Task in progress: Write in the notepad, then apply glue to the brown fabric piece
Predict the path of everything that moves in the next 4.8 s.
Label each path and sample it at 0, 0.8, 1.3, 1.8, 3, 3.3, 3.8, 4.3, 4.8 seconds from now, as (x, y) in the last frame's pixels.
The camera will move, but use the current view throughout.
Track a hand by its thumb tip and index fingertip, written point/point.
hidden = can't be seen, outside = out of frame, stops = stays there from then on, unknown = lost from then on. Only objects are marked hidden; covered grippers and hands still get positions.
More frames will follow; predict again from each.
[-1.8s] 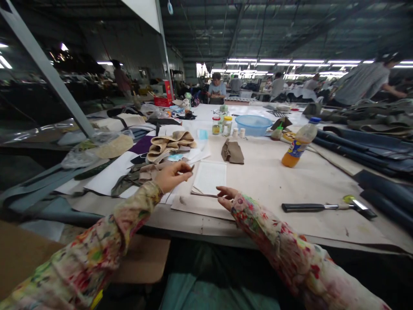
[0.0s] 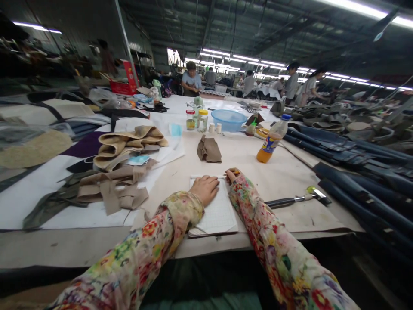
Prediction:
thin pen: (226, 175) (224, 178) (225, 178) (225, 178) (238, 169) (230, 161) (204, 183) stops
left hand: (218, 189)/(220, 184) (220, 190)/(221, 184) (220, 190)/(221, 184) (220, 190)/(221, 184) (191, 190)/(192, 180) (199, 193)/(198, 183) stops
right hand: (226, 170)/(226, 173) (222, 172)/(223, 176) (223, 172)/(224, 176) (223, 172)/(224, 176) (236, 167)/(236, 168) (232, 156)/(230, 158) (206, 181)/(205, 182) stops

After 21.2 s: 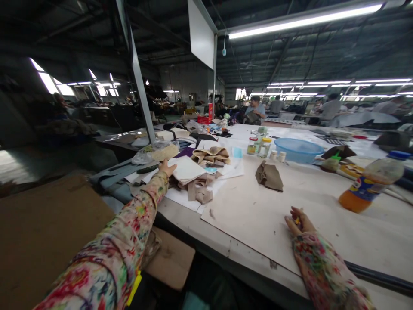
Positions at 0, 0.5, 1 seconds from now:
white notepad: (209, 191) (182, 173) (182, 173)
thin pen: (299, 216) (270, 212) (212, 213)
right hand: (285, 217)/(290, 208) (264, 221)/(263, 204) (229, 238)/(227, 217)

